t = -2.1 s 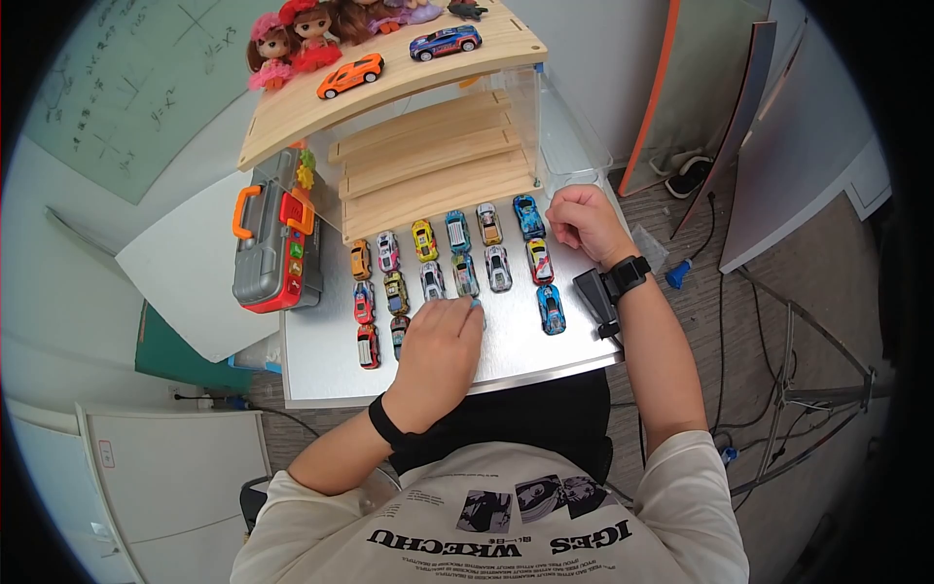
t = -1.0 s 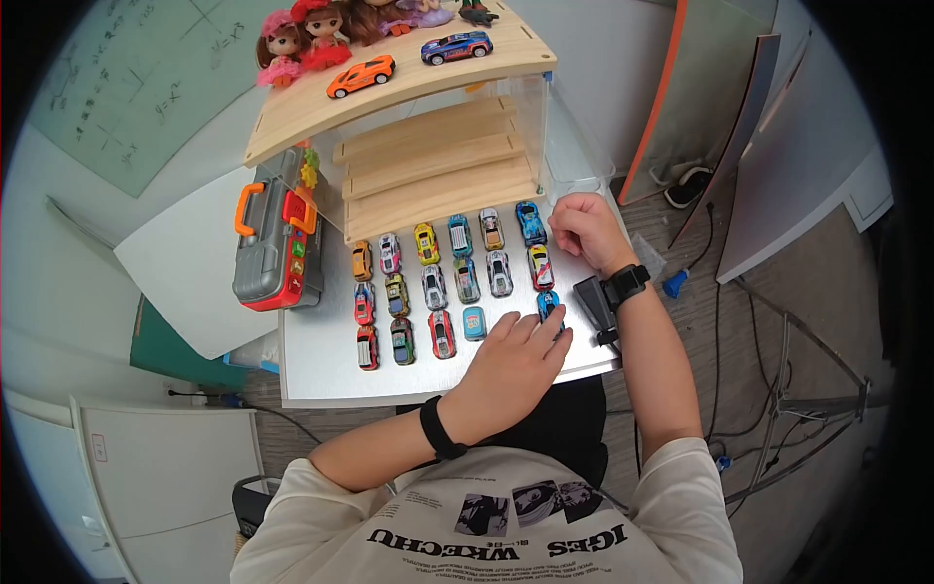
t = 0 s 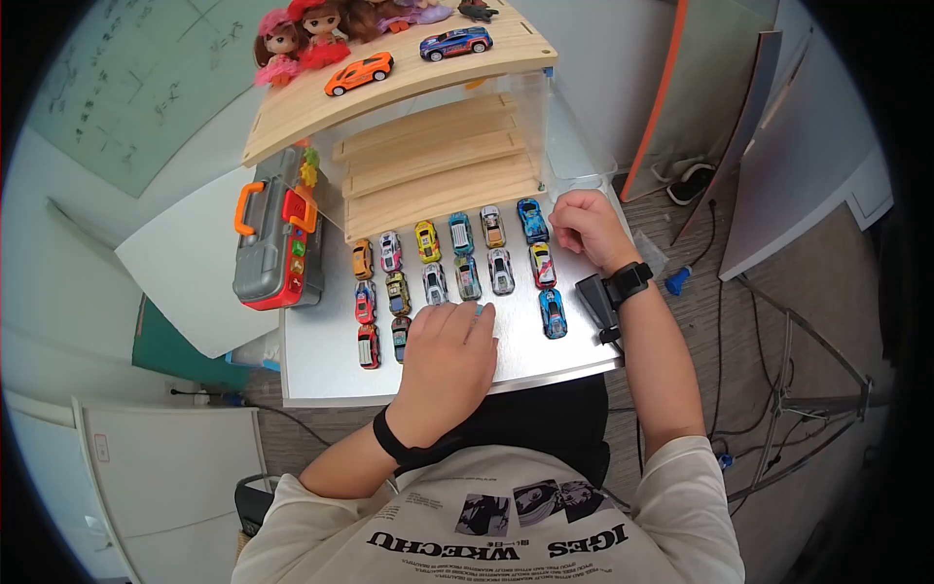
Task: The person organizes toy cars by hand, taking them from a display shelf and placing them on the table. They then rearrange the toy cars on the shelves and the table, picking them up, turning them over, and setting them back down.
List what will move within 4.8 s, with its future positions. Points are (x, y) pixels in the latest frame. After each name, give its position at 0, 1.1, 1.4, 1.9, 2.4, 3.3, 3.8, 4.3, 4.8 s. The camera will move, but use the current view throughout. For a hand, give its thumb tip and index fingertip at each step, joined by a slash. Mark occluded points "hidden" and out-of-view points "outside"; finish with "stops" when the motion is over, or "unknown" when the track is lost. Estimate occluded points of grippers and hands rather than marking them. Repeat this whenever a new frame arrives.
light blue toy bus: (480, 310) (407, 266) (390, 255) (279, 108) (282, 92) stops
red and black toy car: (368, 346) (368, 346) (368, 346) (368, 346) (368, 346) (368, 346) (365, 345) (365, 344) (346, 342)
left hand: (492, 346)/(494, 310) (477, 350)/(480, 327) (395, 279)/(380, 239) (276, 114)/(273, 90) (271, 107)/(272, 81) (368, 359)/(353, 350) (379, 353)/(356, 344) (377, 348)/(357, 345) (356, 346)/(339, 345)

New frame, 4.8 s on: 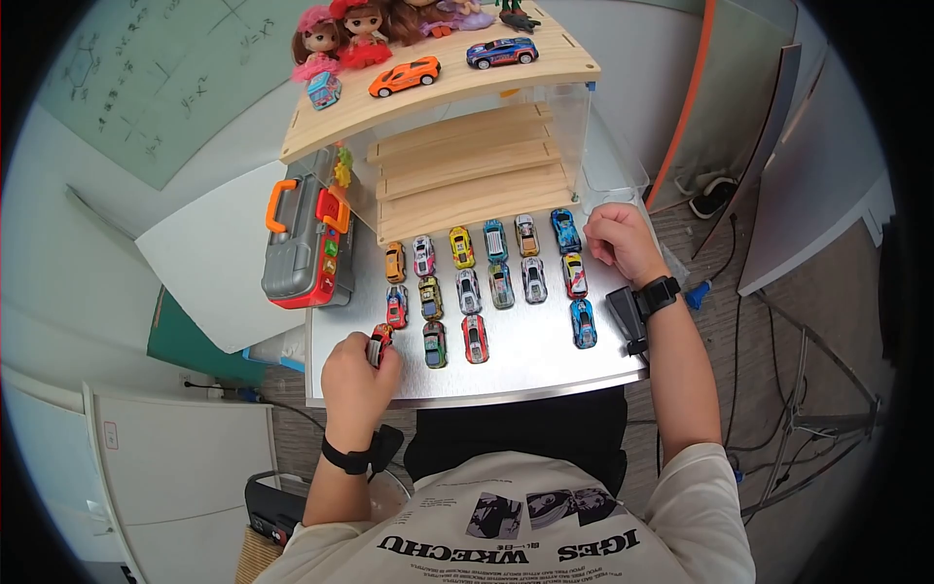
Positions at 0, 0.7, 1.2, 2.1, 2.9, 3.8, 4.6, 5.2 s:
red and black toy car: (378, 345) (400, 222) (394, 139) (397, 138) (392, 138) (379, 146) stops
left hand: (388, 349)/(370, 347) (413, 224)/(404, 198) (413, 141)/(390, 138) (405, 135)/(386, 148) (401, 139)/(387, 154) (388, 220)/(373, 229) (380, 227)/(379, 224) (375, 238)/(345, 215)

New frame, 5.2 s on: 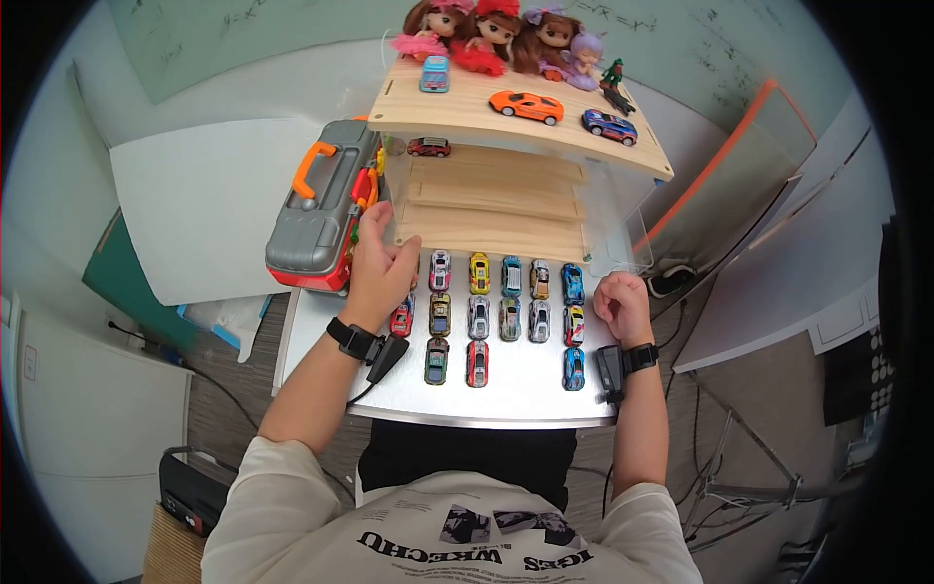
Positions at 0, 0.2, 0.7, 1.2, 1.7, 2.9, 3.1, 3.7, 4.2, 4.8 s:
red and silver toy car: (477, 364) (477, 364) (477, 364) (477, 364) (477, 364) (473, 358) (481, 364) (519, 156) (486, 149) (485, 148)
right hand: (605, 285)/(608, 296) (605, 286)/(607, 297) (508, 242)/(511, 246) (440, 155)/(450, 135) (447, 152)/(453, 136) (460, 374)/(500, 372) (475, 384)/(505, 372) (515, 173)/(523, 155) (490, 159)/(495, 141) (485, 160)/(491, 141)

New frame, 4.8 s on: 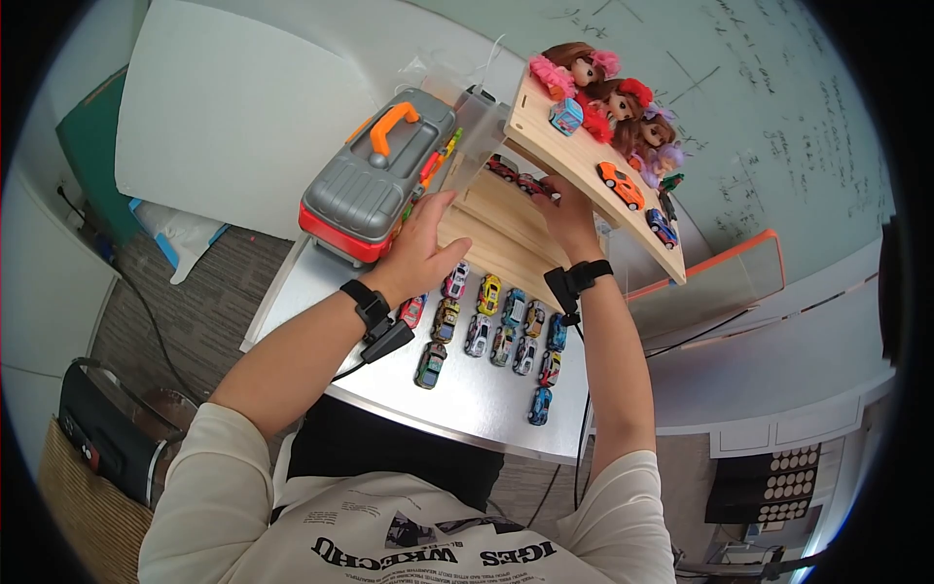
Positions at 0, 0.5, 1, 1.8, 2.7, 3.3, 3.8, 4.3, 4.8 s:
gray-green patterned toy car: (501, 346) (501, 346) (501, 346) (521, 331) (566, 207) stops
right hand: (534, 197)/(543, 182) (536, 200)/(546, 184) (520, 293)/(529, 294) (515, 331)/(536, 341) (565, 217)/(575, 201) (563, 220)/(569, 202) (566, 220)/(573, 201) (565, 235)/(571, 222) (433, 372)/(459, 371)

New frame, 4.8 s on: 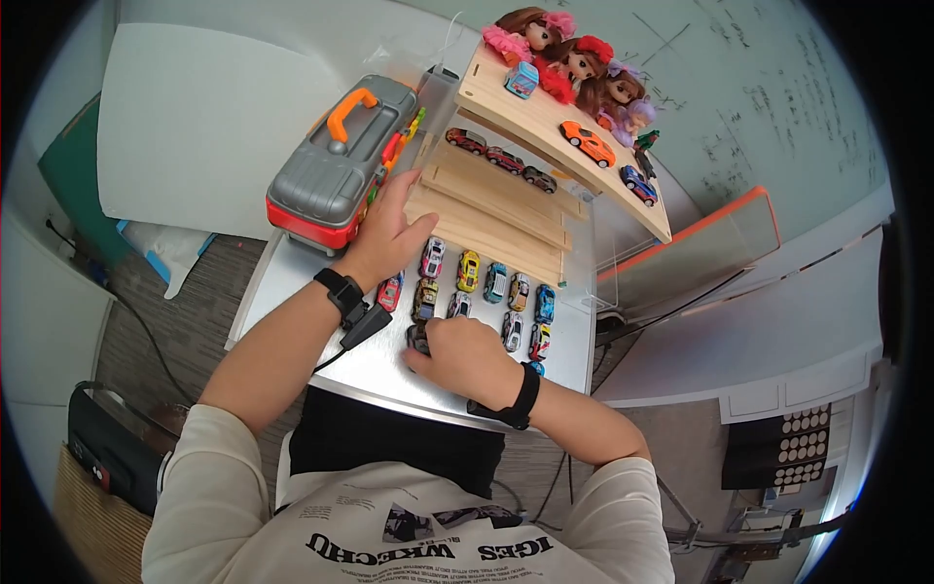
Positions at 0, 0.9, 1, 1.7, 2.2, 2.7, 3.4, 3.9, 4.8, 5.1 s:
dark green patterned toy car: (417, 339) (570, 194) stops
left hand: (428, 216)/(416, 170) (428, 216)/(414, 170) (428, 216)/(414, 170) (427, 216)/(416, 170) (427, 215)/(415, 169) (428, 216)/(416, 170) (423, 221)/(413, 173) (406, 230)/(414, 172) (412, 224)/(417, 178) (413, 219)/(415, 184)
right hand: (414, 354)/(442, 350) (581, 200)/(583, 189) (580, 193)/(580, 179) (575, 195)/(575, 182) (574, 198)/(574, 184) (566, 217)/(564, 203) (589, 317)/(585, 328) (582, 318)/(578, 327) (582, 320)/(578, 333) (535, 373)/(554, 387)

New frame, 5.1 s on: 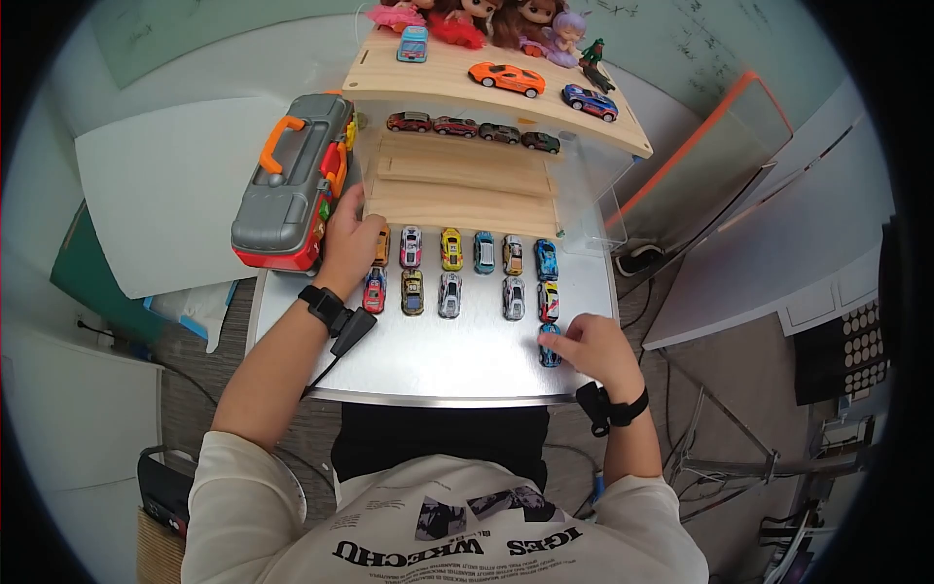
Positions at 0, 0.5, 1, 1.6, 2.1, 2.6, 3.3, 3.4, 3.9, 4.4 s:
bright blue toy race car: (549, 346) (504, 247) (399, 158) stops
silver toy race car: (450, 295) (450, 295) (450, 295) (450, 295) (450, 295) (450, 295) (460, 240) (462, 187) (449, 167) (448, 165)
right hand: (545, 337)/(573, 346) (502, 265)/(513, 247) (407, 168)/(409, 149) (407, 169)/(407, 156) (409, 172)/(406, 155) (437, 185)/(449, 185) (465, 251)/(478, 245) (471, 204)/(480, 196) (460, 174)/(463, 160) (460, 175)/(463, 160)

